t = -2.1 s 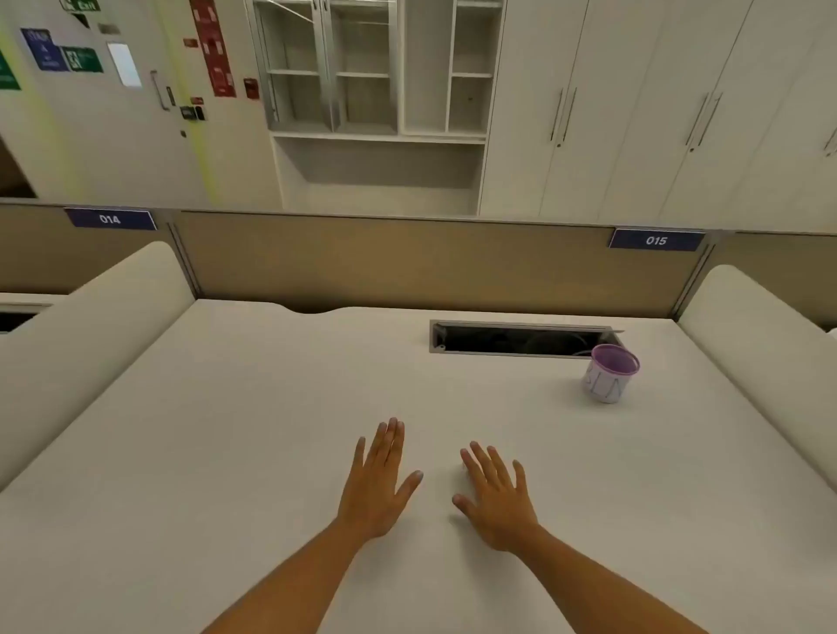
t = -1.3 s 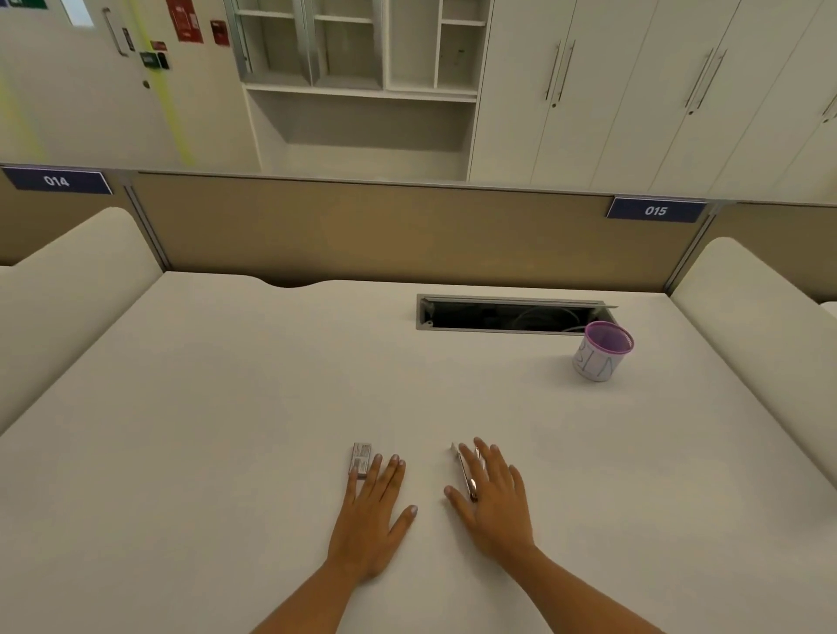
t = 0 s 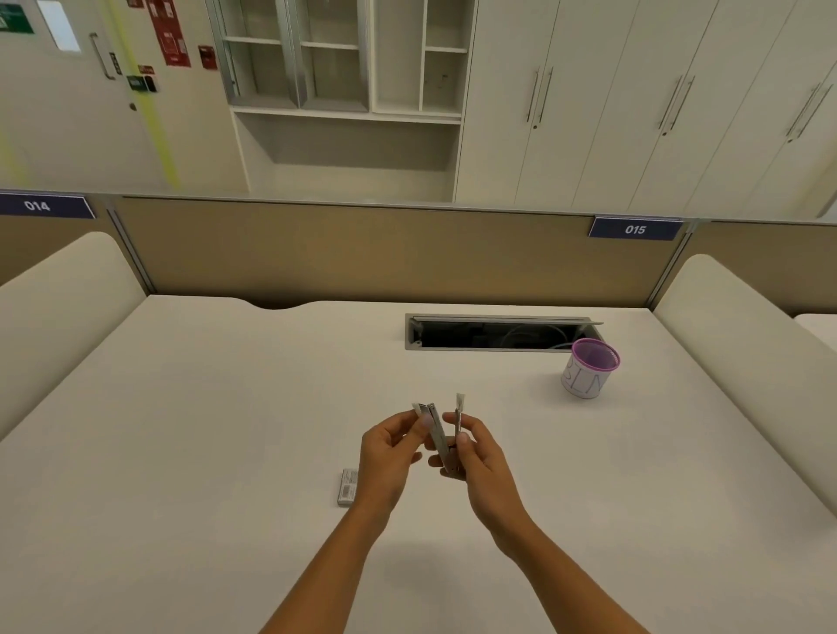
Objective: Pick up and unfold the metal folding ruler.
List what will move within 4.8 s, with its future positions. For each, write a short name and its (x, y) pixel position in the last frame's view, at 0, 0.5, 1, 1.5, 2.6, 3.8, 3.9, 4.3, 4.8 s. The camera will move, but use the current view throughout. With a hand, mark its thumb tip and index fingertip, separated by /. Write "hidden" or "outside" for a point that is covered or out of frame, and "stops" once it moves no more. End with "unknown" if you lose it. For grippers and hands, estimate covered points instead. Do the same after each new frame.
metal stapler (folding ruler-like tool): (445, 437) (447, 411) (448, 414) (460, 412) (460, 411) (471, 406) (474, 404) (477, 404) (483, 389)
left hand: (431, 414)/(435, 409) (453, 414)/(438, 370) (460, 421)/(462, 401) (472, 423)/(464, 385) (483, 409)/(459, 388) (451, 393)/(454, 410) (450, 392)/(458, 405) (407, 386)/(442, 401) (426, 391)/(436, 386)
right hand: (460, 430)/(442, 416) (428, 436)/(425, 406) (442, 428)/(431, 402) (448, 425)/(439, 393) (454, 424)/(443, 396) (472, 408)/(461, 395) (476, 405)/(464, 396) (508, 379)/(503, 374) (524, 347)/(521, 321)

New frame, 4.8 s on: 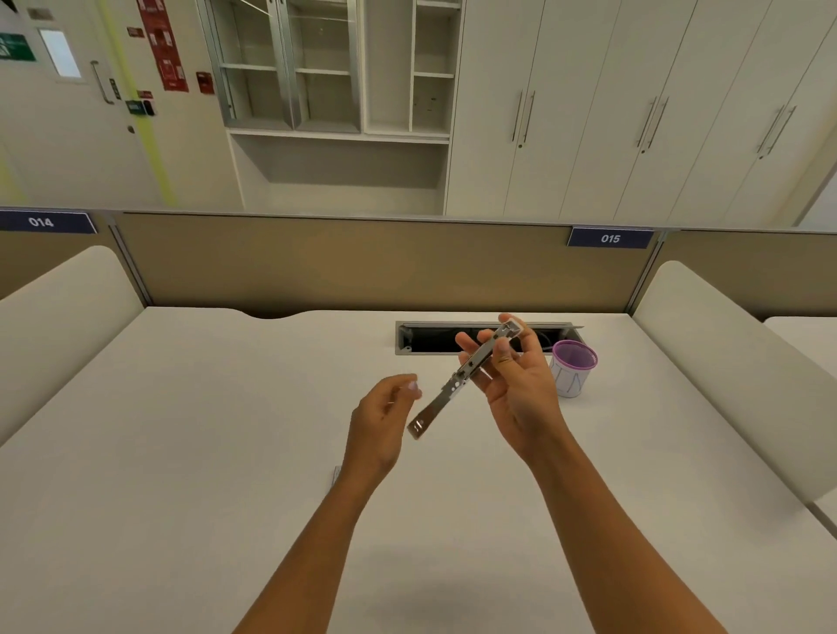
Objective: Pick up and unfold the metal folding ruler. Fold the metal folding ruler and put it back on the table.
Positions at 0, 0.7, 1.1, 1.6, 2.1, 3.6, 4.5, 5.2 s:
metal stapler (folding ruler-like tool): (462, 376) (443, 393) (436, 391) (418, 372) (420, 382) (412, 421) (409, 419) (418, 420)
left hand: (410, 380)/(420, 376) (450, 390)/(445, 385) (423, 361)/(430, 333) (410, 363)/(424, 344) (367, 364)/(382, 350) (414, 390)/(428, 420) (410, 398)/(422, 425) (419, 388)/(433, 415)
right hand: (498, 338)/(494, 314) (450, 338)/(461, 329) (434, 350)/(428, 340) (423, 362)/(417, 352) (460, 345)/(448, 336) (446, 371)/(443, 368) (447, 371)/(445, 374) (500, 353)/(498, 355)

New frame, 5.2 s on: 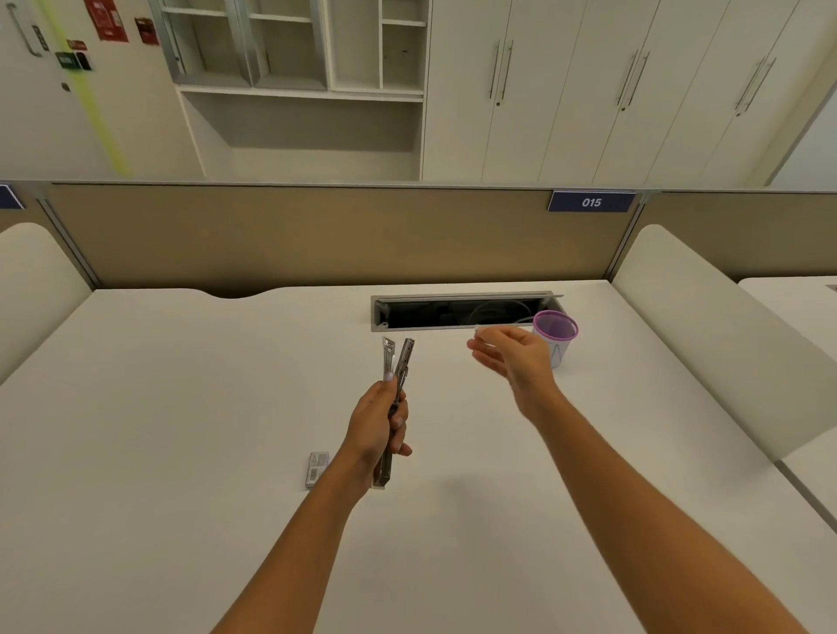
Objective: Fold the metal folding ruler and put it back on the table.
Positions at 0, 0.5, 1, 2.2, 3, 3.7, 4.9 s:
metal stapler (folding ruler-like tool): (392, 408) (413, 396) (424, 389) (401, 400) (383, 416) (377, 409) (433, 465)
left hand: (391, 373)/(408, 401) (412, 364)/(426, 390) (422, 363)/(437, 387) (397, 368)/(419, 393) (377, 384)/(402, 404) (368, 381)/(387, 393) (423, 445)/(416, 474)
right hand: (478, 331)/(476, 332) (558, 316)/(564, 316) (569, 311)/(573, 313) (408, 366)/(412, 330) (382, 386)/(388, 381) (382, 445)/(403, 410) (462, 466)/(455, 454)

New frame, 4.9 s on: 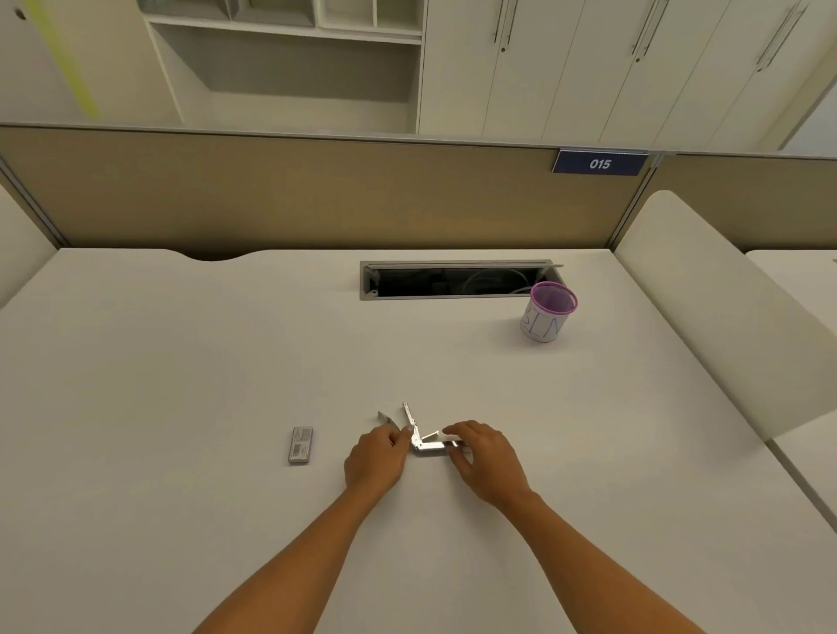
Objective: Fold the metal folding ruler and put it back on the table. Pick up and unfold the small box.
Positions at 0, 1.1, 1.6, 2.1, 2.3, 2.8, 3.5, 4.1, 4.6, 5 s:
small staple box: (301, 444) (316, 474) (327, 487) (335, 484) stops
left hand: (410, 423)/(403, 452) (312, 491)/(317, 450) (305, 494)/(332, 477) (298, 494)/(330, 478) (315, 495)/(330, 480) (324, 491)/(330, 480) stops
right hand: (450, 445)/(443, 432) (345, 491)/(346, 450) (345, 492)/(341, 453) (364, 481)/(353, 463) (370, 481)/(359, 457) (371, 483)/(364, 470) (360, 472)/(368, 473) (385, 462)/(390, 468) (367, 477)/(365, 468) (361, 481)/(361, 473)

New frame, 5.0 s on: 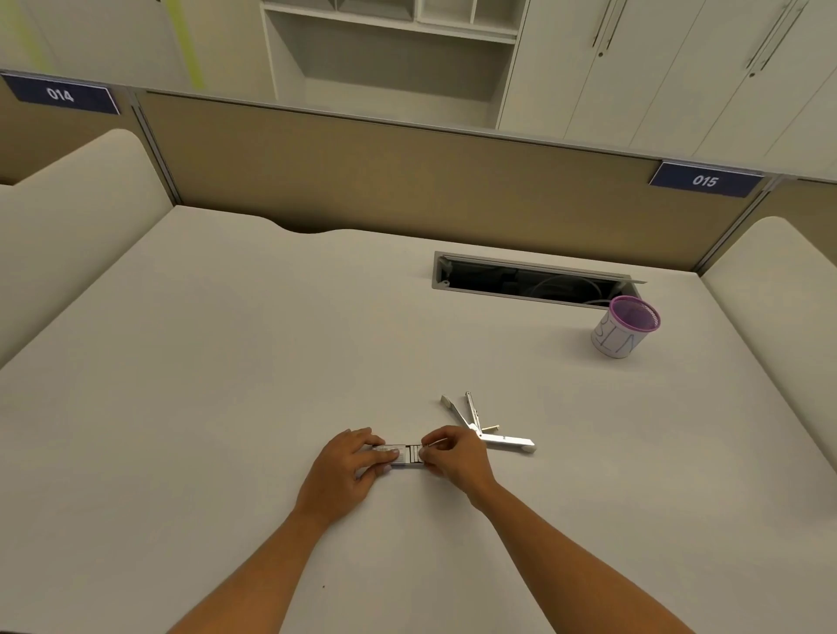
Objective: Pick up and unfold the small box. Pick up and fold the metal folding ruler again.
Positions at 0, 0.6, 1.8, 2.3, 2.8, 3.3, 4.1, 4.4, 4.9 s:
metal stapler (folding ruler-like tool): (483, 434) (483, 434) (482, 425) (482, 431) (492, 435) (504, 430) (489, 412) stops
small staple box: (402, 455) (395, 457) (394, 400) stops
left hand: (389, 460)/(395, 451) (387, 467)/(391, 455) (482, 410)/(462, 405) (479, 427)/(469, 433) (478, 409)/(480, 411) (500, 379)/(527, 398) (480, 324)/(532, 358) (480, 322)/(528, 351) (477, 321)/(528, 360)
right hand: (422, 457)/(423, 449) (405, 458)/(405, 450) (484, 441)/(483, 432) (498, 431)/(497, 424) (506, 383)/(510, 376) (509, 356)/(512, 348) (501, 370)/(524, 347) (498, 372)/(517, 351) (526, 359)/(528, 346)

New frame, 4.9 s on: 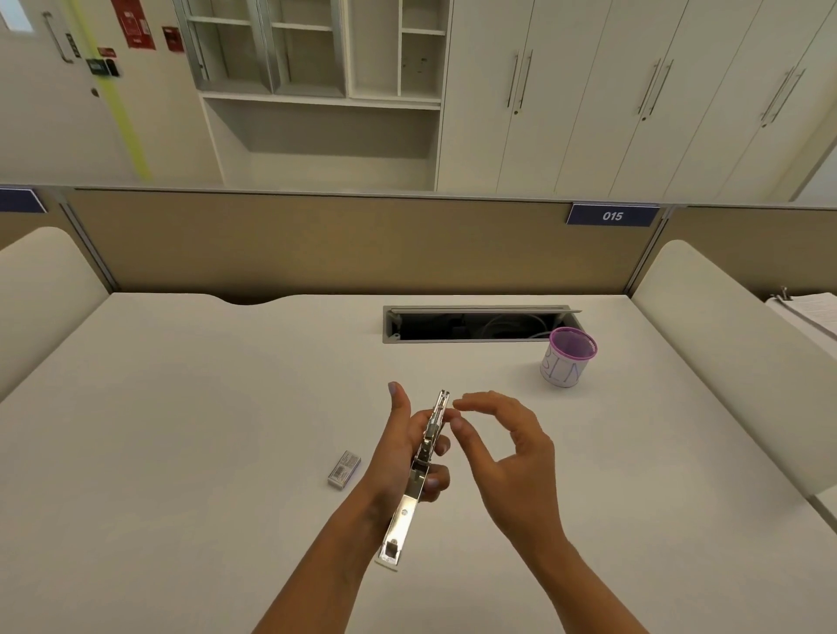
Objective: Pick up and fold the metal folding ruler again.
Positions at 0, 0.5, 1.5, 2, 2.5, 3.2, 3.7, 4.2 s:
metal stapler (folding ruler-like tool): (417, 477) (419, 482) (422, 493) (422, 492) (444, 470) (466, 419) (441, 425) (459, 409)
left hand: (403, 385)/(464, 412) (404, 387)/(468, 418) (407, 394)/(469, 434) (409, 397)/(469, 428) (417, 400)/(443, 404) (465, 417)/(435, 391) (437, 412)/(407, 387) (448, 433)/(437, 389)
right hand: (454, 416)/(452, 403) (454, 447)/(441, 434) (447, 434)/(463, 379) (465, 429)/(485, 395) (446, 498)/(452, 473) (490, 423)/(492, 408) (464, 429)/(490, 395) (436, 424)/(460, 384)

